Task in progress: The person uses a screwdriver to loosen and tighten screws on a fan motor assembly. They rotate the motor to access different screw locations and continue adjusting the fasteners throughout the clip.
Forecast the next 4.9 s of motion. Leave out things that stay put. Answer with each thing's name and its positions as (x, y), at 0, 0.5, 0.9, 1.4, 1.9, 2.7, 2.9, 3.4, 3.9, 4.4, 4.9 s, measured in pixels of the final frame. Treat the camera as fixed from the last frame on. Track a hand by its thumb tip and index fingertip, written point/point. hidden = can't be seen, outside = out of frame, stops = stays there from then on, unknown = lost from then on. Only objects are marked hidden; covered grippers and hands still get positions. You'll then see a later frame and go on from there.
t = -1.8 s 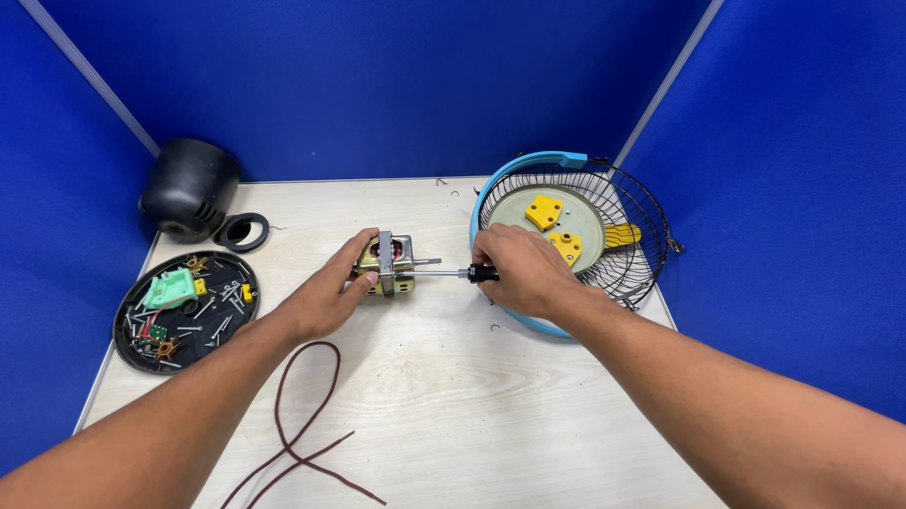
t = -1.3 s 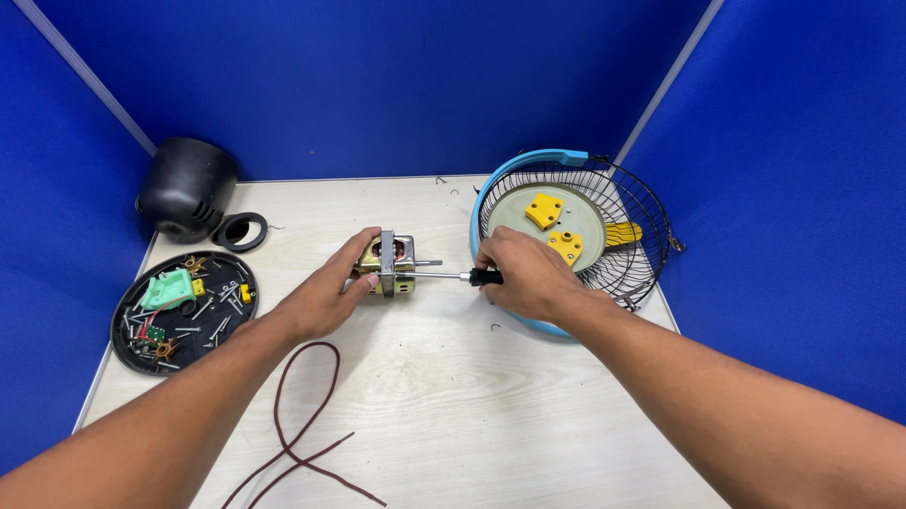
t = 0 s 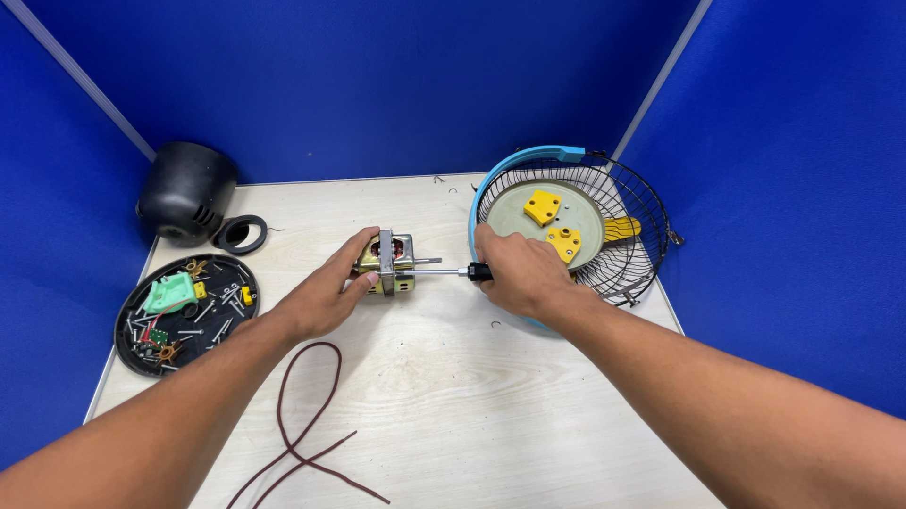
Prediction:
black-handled screwdriver: (474, 271) (475, 275) (473, 271) (472, 281) stops
right hand: (491, 283)/(492, 266) (480, 286)/(489, 268) (481, 278)/(485, 268) (491, 289)/(491, 283) (485, 296)/(489, 285) (481, 299)/(495, 285) (478, 300)/(492, 283) (485, 295)/(491, 293) (477, 306)/(485, 287) (486, 304)/(488, 291) (478, 302)/(484, 289)

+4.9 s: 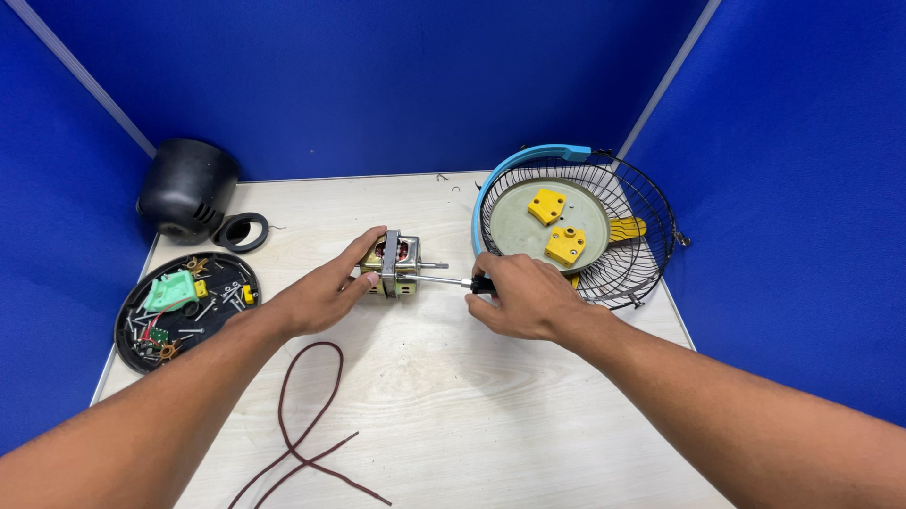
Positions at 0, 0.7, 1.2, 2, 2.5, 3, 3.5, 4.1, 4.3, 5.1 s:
black-handled screwdriver: (477, 284) (474, 289) (473, 287) (474, 292) (473, 294) (472, 274) (447, 276) (496, 274) stops
right hand: (480, 301)/(486, 288) (472, 305)/(489, 294) (480, 302)/(483, 304) (464, 308)/(482, 288) (477, 309)/(489, 300) (459, 289)/(476, 277) (412, 279)/(430, 296) (481, 296)/(493, 281) (497, 299)/(502, 295) (500, 293)/(495, 285)

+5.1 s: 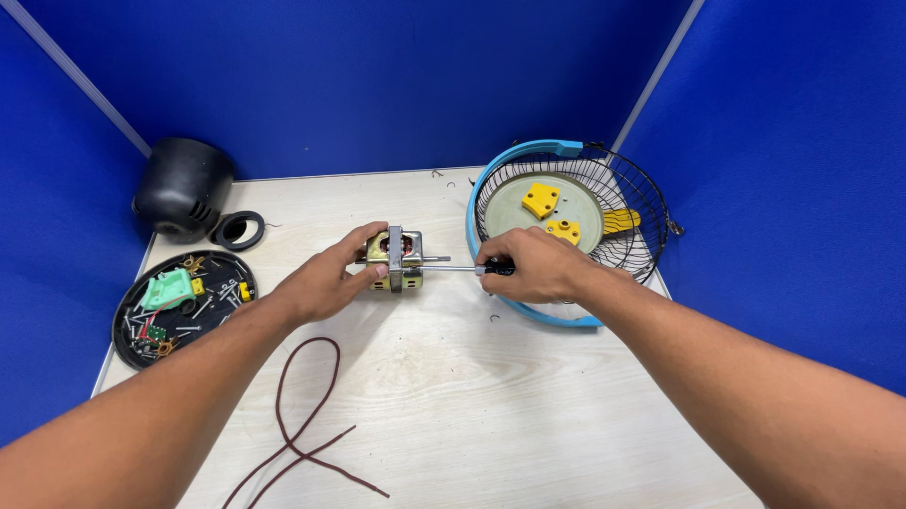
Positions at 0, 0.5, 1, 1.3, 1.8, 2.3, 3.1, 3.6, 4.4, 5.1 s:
right hand: (494, 284)/(489, 277) (506, 289)/(496, 271) (505, 276)/(501, 268) (492, 278)/(509, 261) (496, 275)/(505, 260) (501, 279)/(511, 265) (497, 278)/(501, 259) (508, 267)/(503, 250) (497, 270)/(501, 265) (500, 276)/(501, 264)

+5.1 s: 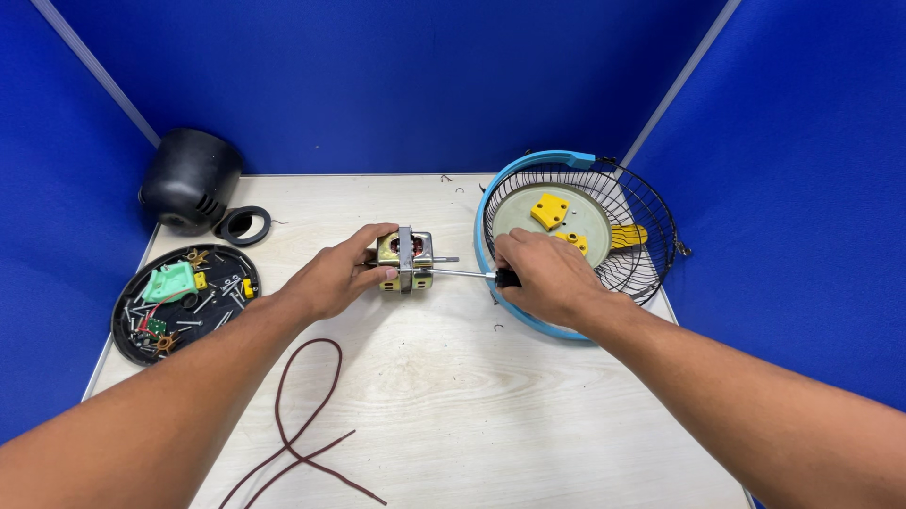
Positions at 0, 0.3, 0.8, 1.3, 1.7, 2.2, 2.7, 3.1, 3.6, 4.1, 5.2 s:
black-handled screwdriver: (503, 277) (501, 273) (503, 274) (501, 265) (464, 253) (461, 261) (453, 262) (451, 264) (455, 263) (448, 261) (390, 253)
long silver bolt: hidden hidden hidden hidden hidden hidden hidden hidden (351, 249) (376, 298) (351, 278)
left hand: (392, 272)/(392, 233) (392, 271)/(394, 233) (393, 271)/(395, 233) (393, 271)/(394, 234) (393, 276)/(393, 233) (393, 277)/(395, 234) (395, 272)/(394, 224) (391, 261)/(396, 227) (400, 259)/(351, 243) (399, 259)/(400, 272) (327, 269)/(346, 282)
right hand: (508, 284)/(510, 273) (492, 293)/(501, 274) (496, 290)/(500, 273) (500, 285)/(506, 269) (430, 265)/(442, 284) (419, 259)/(432, 273) (419, 265)/(421, 271) (420, 264)/(427, 275) (423, 260)/(430, 265) (418, 263)/(426, 266) (359, 266)/(372, 269)

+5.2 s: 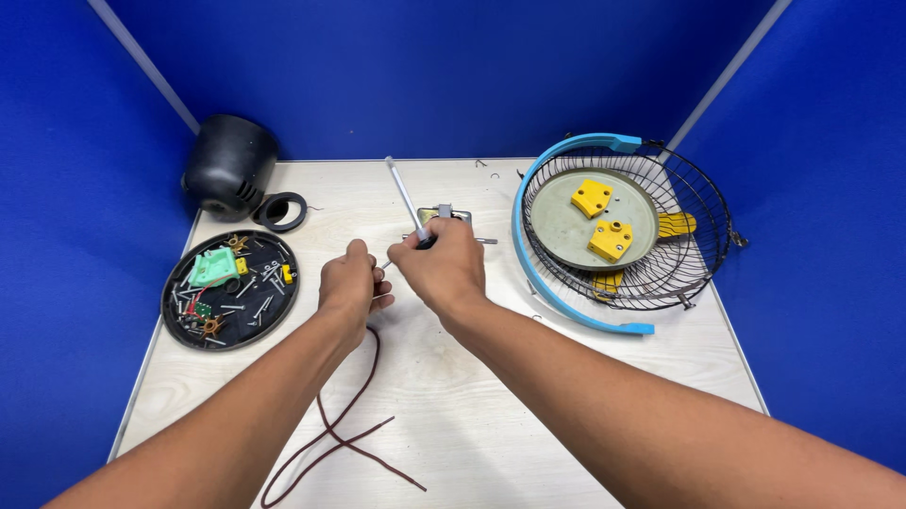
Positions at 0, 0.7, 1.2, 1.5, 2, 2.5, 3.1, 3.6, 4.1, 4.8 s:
metal fan motor: (444, 226) (444, 226) (444, 226) (444, 226) (437, 239) (441, 245) (450, 247) (434, 250) stops
black-handled screwdriver: (426, 240) (348, 262) (420, 263) (478, 265) (490, 260) (480, 264) (500, 270) (483, 253) (479, 249) (525, 270)
left hand: (360, 254)/(379, 268) (292, 260)/(300, 271) (230, 266)/(227, 270) (322, 251)/(317, 241) (435, 272)/(424, 204) (438, 282)/(427, 212) (447, 242)/(418, 220) (421, 222)/(413, 248) (419, 268)/(422, 213) (421, 267)/(415, 209)
right hand: (395, 254)/(408, 257) (321, 270)/(332, 278) (397, 267)/(407, 275) (457, 263)/(467, 264) (467, 269)/(483, 238) (458, 271)/(475, 246) (467, 277)/(475, 261) (456, 263)/(467, 270) (472, 272)/(480, 241) (527, 289)/(524, 272)

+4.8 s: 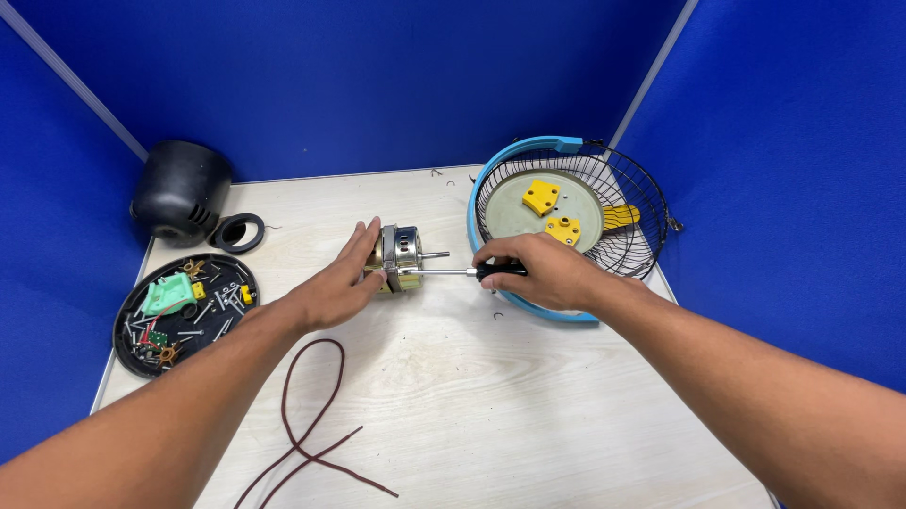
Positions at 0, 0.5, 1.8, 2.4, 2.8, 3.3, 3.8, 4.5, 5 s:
right hand: (484, 288)/(481, 274) (479, 281)/(472, 272) (485, 279)/(489, 264) (483, 280)/(497, 274) (487, 283)/(499, 269) (500, 282)/(496, 273) (479, 283)/(497, 267) (486, 285)/(495, 276) (489, 281)/(498, 268)

